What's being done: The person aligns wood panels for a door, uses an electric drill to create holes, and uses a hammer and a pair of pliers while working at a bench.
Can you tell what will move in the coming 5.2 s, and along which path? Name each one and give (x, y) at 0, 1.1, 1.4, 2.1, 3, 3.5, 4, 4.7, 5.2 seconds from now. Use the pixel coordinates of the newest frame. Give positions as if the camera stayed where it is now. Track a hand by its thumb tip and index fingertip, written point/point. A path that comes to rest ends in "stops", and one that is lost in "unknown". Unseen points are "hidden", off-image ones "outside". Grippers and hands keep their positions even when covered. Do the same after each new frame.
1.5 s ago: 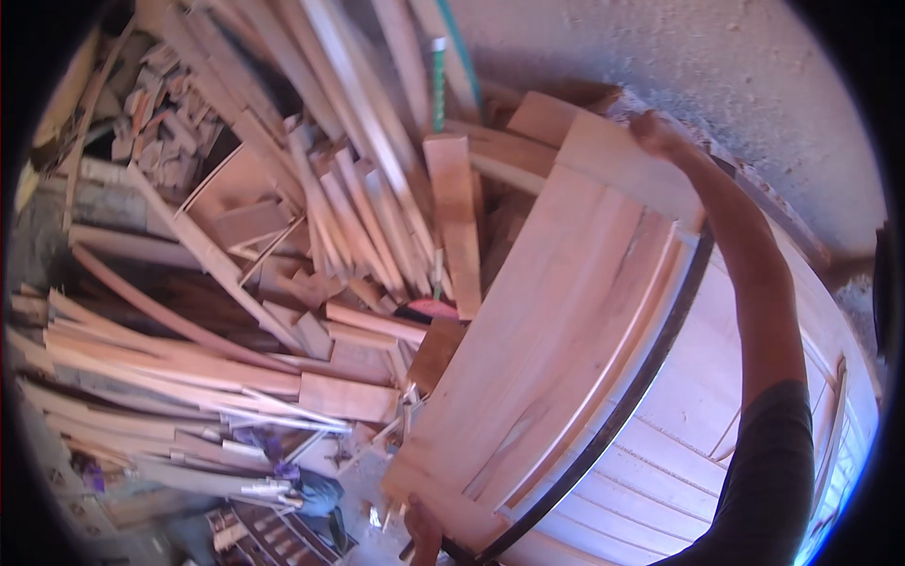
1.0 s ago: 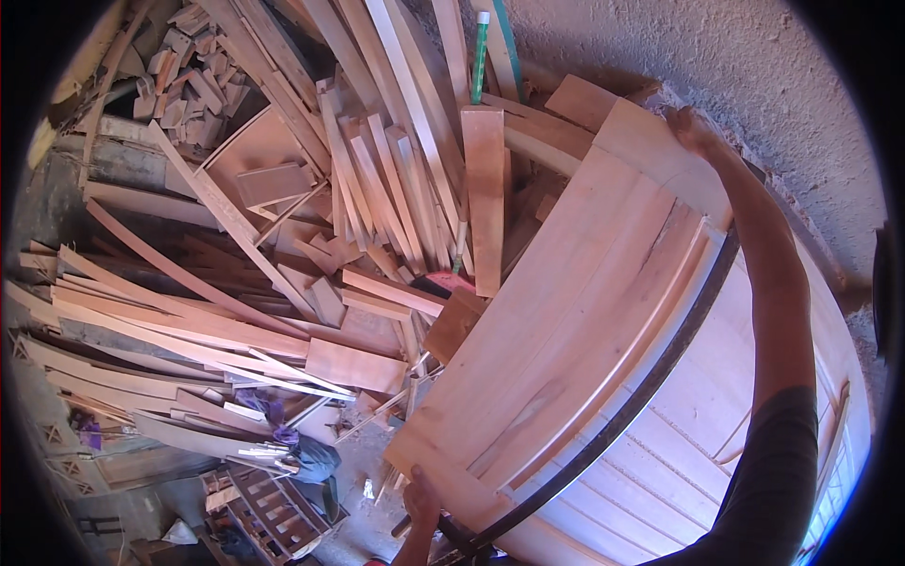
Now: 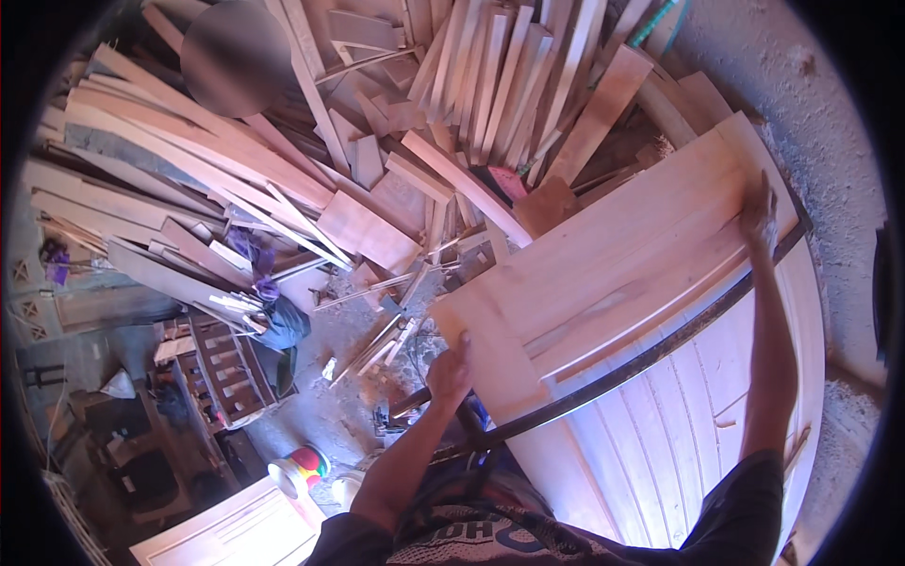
long metal bar clamp: (622, 374) (621, 383) (615, 373) (617, 374) (649, 338) (643, 340) (640, 340) (642, 340) (642, 350)
left hand: (472, 345)/(458, 345) (439, 401)/(431, 391) (433, 415)/(437, 416) (444, 406)/(438, 395) (435, 415)/(431, 412) (445, 400)/(436, 402) (446, 396)/(432, 390) (443, 408)/(444, 403) (444, 416)/(443, 412)
right hand: (753, 192)/(764, 170) (640, 265)/(658, 248) (632, 261)/(648, 243) (641, 270)/(658, 252) (445, 401)/(449, 392) (437, 392)/(418, 362) (440, 390)/(437, 375) (443, 396)/(441, 380) (450, 406)/(454, 394)

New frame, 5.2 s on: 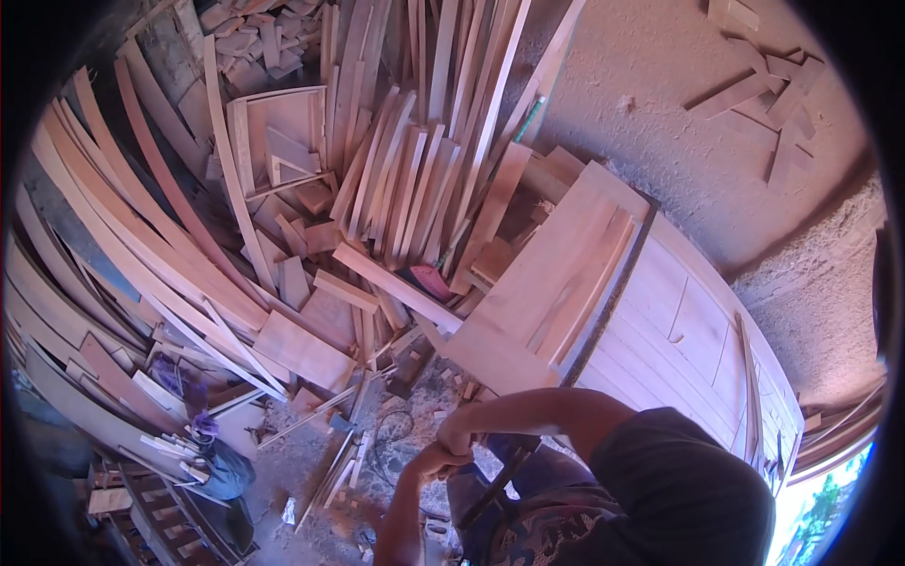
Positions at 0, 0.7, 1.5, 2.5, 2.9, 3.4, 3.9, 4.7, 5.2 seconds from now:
long metal bar clamp: (580, 365) (567, 364) (577, 366) (577, 370) (570, 374) (534, 418) (474, 417) (474, 417) (526, 415)
left hand: (470, 461)/(466, 459) (453, 460)/(450, 461) (465, 460)/(457, 457) (465, 459)/(457, 457) (462, 460)/(452, 457) (477, 452)/(476, 441) (463, 460)/(460, 441) (461, 461)/(458, 442) (478, 467)/(475, 450)
right hand: (466, 457)/(461, 450) (455, 455)/(446, 444) (465, 455)/(458, 445) (463, 449)/(458, 442) (458, 453)/(443, 443) (507, 381)/(510, 342) (505, 386)/(526, 337) (514, 386)/(532, 342) (499, 388)/(514, 348)

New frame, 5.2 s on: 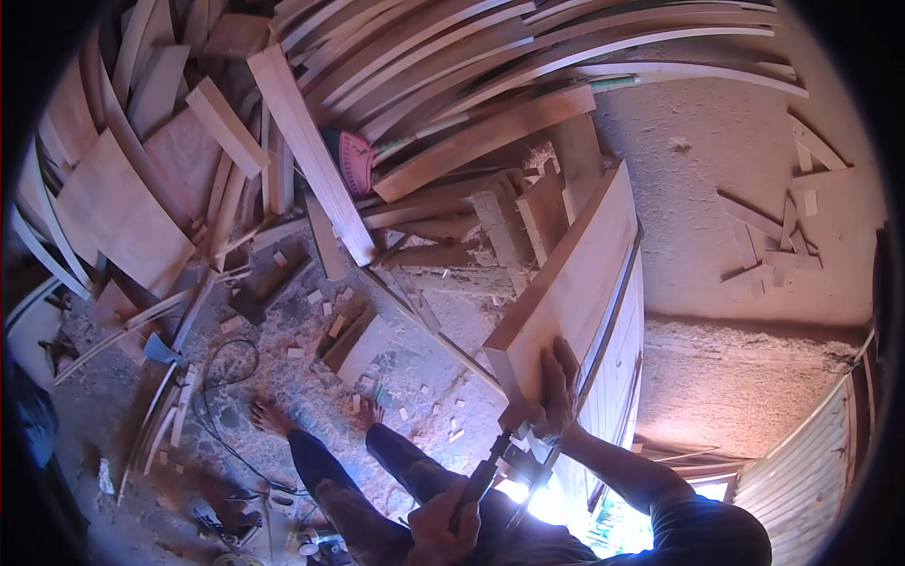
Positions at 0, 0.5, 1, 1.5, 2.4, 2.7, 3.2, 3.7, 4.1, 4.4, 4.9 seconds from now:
long metal bar clamp: (559, 446) (503, 451) (497, 450) (535, 455) (597, 370) (585, 372) (567, 368) (554, 382) (519, 356) (512, 326) (492, 333)
left hand: (474, 505)/(461, 479) (489, 508)/(479, 480) (472, 497)/(463, 471) (485, 506)/(475, 488) (407, 487)/(403, 482) (392, 467)/(379, 459) (390, 476)/(375, 472) (383, 462)/(367, 447) (413, 386)/(391, 384) (407, 365)/(377, 363) (416, 363)/(368, 352)
right hand: (533, 405)/(550, 348) (575, 421)/(557, 398) (576, 440)/(568, 446) (531, 411)/(555, 355) (414, 462)/(396, 453) (406, 475)/(374, 460) (386, 466)/(366, 451) (412, 492)/(401, 479) (554, 451)/(565, 432) (561, 450)/(574, 435) (561, 452)/(572, 438)

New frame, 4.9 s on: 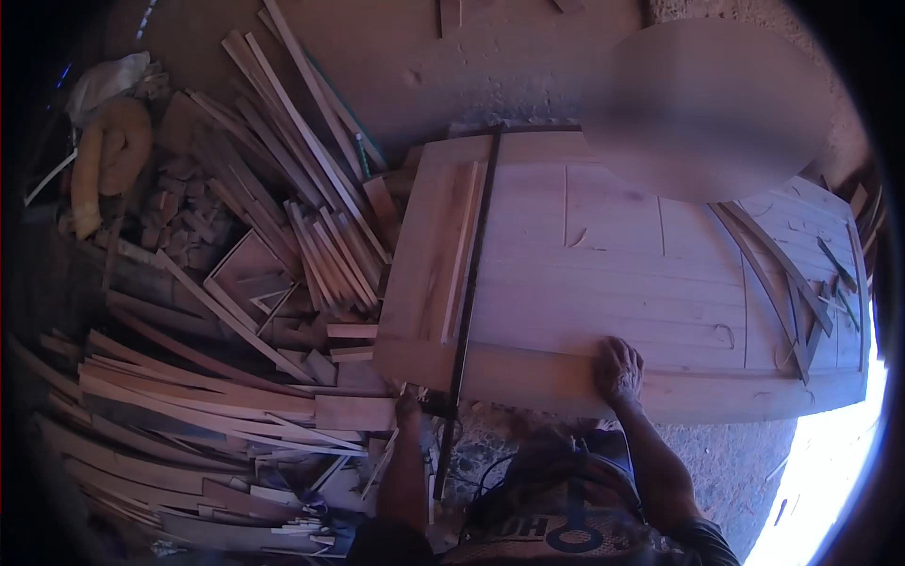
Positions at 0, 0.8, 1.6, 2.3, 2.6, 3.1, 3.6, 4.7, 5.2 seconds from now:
red corded electric drill: hidden (662, 565) (662, 565) (662, 565) (662, 565) (662, 565) (664, 565) outside outside
left hand: (410, 385)/(411, 392) (519, 339)/(506, 309) (635, 372)/(649, 333) (752, 479)/(764, 460) (741, 514)/(744, 509) (723, 526)/(721, 528) (743, 529)/(742, 528) (709, 528)/(710, 529) (629, 549)/(623, 548)
right hand: (600, 363)/(606, 341) (613, 379)/(613, 368) (608, 523)/(604, 520) (605, 523)/(600, 520) (633, 544)/(629, 539) (671, 532)/(669, 530) (674, 536)/(657, 541) outside (674, 534)/(649, 527)

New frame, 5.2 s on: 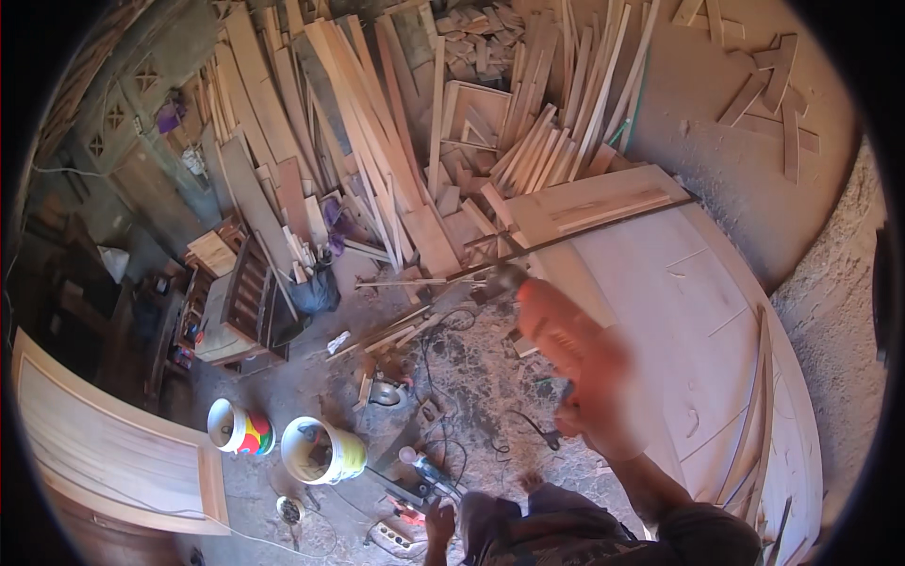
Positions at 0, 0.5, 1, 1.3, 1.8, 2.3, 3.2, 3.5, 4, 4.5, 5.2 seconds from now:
red corded electric drill: (573, 342) (581, 180) (549, 135) (547, 125) (559, 144) (555, 149) (557, 150) (561, 154) stops
left hand: (446, 507)/(444, 503) (462, 393)/(461, 388) (489, 249)/(494, 249) (557, 163)/(563, 163) (562, 157)/(571, 173) (558, 160)/(568, 176) (559, 162)/(568, 178) (564, 163)/(572, 181) (557, 161)/(566, 179) (555, 167)/(563, 183) (555, 170)/(562, 187)
right hand: (568, 416)/(562, 387) (627, 282)/(633, 264) (601, 205)/(607, 205) (574, 165)/(581, 177) (564, 157)/(573, 180) (561, 160)/(570, 182) (562, 160)/(571, 184) (563, 165)/(571, 186) (556, 169)/(567, 188) stops

